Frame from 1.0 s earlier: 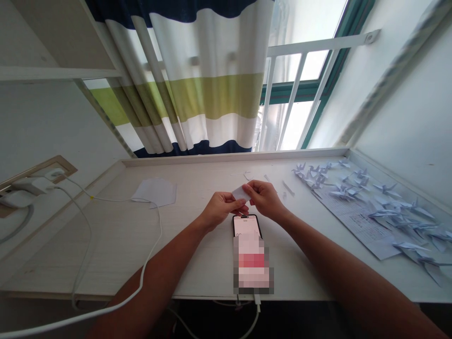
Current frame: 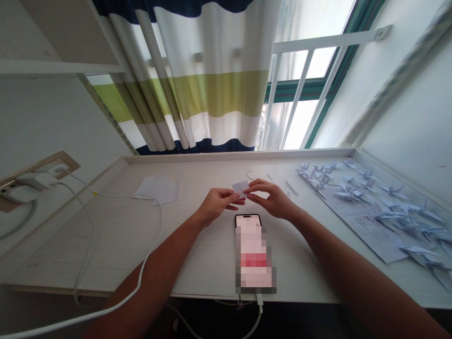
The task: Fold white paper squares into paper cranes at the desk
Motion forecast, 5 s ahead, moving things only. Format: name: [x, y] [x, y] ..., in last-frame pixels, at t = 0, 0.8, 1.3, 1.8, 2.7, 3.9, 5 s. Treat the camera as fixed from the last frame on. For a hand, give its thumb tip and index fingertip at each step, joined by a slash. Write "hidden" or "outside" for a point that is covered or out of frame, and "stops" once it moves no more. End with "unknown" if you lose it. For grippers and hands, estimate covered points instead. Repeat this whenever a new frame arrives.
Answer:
left hand: [243, 194]/[245, 197] [247, 198]/[247, 203] [247, 195]/[241, 186] [242, 195]/[240, 192] [248, 200]/[243, 193] [246, 194]/[245, 196] [249, 199]/[244, 198]

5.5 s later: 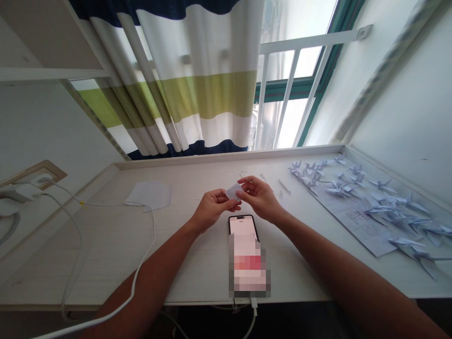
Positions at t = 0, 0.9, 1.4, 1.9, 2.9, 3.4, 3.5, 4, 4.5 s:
small folded white paper: [234, 192] [233, 193] [232, 192] [234, 194] [239, 204] [237, 200] [237, 201] [239, 204] [236, 195]
left hand: [239, 201]/[237, 197] [239, 199]/[239, 197] [238, 198]/[238, 197] [238, 200]/[239, 201] [241, 207]/[236, 214] [238, 201]/[237, 205] [237, 202]/[236, 207] [238, 202]/[238, 210] [237, 198]/[234, 203]
right hand: [235, 192]/[238, 183] [235, 192]/[238, 185] [237, 192]/[237, 186] [239, 192]/[233, 185] [237, 198]/[234, 198] [238, 196]/[230, 195] [239, 196]/[234, 198] [240, 197]/[241, 202] [238, 191]/[239, 192]

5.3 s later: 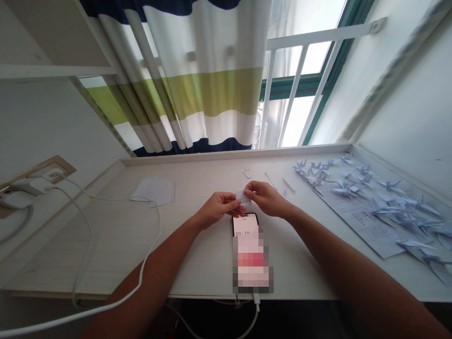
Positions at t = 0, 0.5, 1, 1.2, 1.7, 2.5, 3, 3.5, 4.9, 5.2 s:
small folded white paper: [243, 197] [243, 198] [240, 189] [241, 191] [238, 192] [234, 188] [234, 190] [234, 191] [237, 195] [236, 195]
left hand: [244, 201]/[244, 206] [245, 200]/[240, 208] [240, 192]/[243, 197] [238, 194]/[233, 177] [236, 193]/[235, 194] [236, 189]/[225, 188] [238, 191]/[232, 182] [238, 192]/[234, 183] [238, 191]/[236, 189] [236, 189]/[237, 193]
right hand: [244, 190]/[246, 196] [242, 190]/[243, 191] [241, 187]/[241, 182] [242, 188]/[240, 182] [237, 194]/[239, 183] [234, 194]/[237, 183] [235, 193]/[236, 186] [236, 193]/[237, 188] [238, 190]/[241, 188] [238, 190]/[241, 188]

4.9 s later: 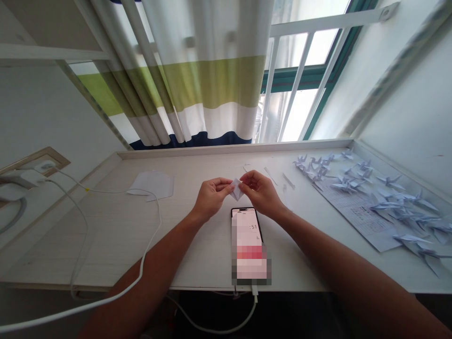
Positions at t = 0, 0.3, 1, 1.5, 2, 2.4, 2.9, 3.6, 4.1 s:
left hand: [237, 185]/[235, 183] [236, 183]/[236, 187] [235, 181]/[234, 190] [242, 185]/[241, 195] [242, 188]/[238, 196] [240, 191]/[246, 187] stops
right hand: [238, 184]/[240, 182] [238, 184]/[240, 182] [237, 184]/[236, 180] [243, 179]/[242, 176] [241, 180]/[241, 172] [243, 175]/[246, 179] [241, 182]/[239, 183] [244, 181]/[240, 176] [242, 184]/[238, 178]

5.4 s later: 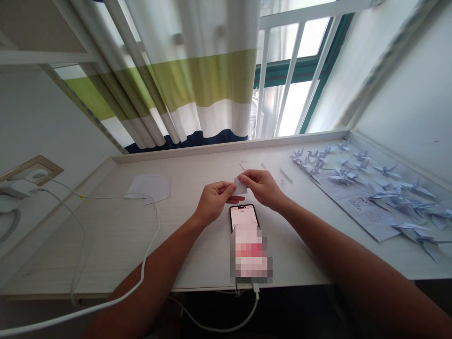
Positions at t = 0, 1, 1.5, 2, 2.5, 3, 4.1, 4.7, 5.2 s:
small folded white paper: [239, 186] [231, 179] [231, 184] [234, 179] [238, 182] [238, 184] [232, 181] [234, 183] [236, 183]
left hand: [239, 184]/[240, 187] [231, 179]/[234, 187] [231, 178]/[234, 185] [238, 183]/[240, 180] [239, 187]/[239, 181] [244, 191]/[242, 182] [236, 184]/[237, 183] [239, 187]/[241, 189] [240, 188]/[242, 188]
right hand: [238, 176]/[237, 184] [239, 183]/[232, 184] [234, 187]/[234, 186] [236, 178]/[238, 179] [240, 179]/[238, 181] [236, 183]/[235, 187] [241, 187]/[235, 187] [237, 185]/[238, 187] [236, 182]/[239, 183]

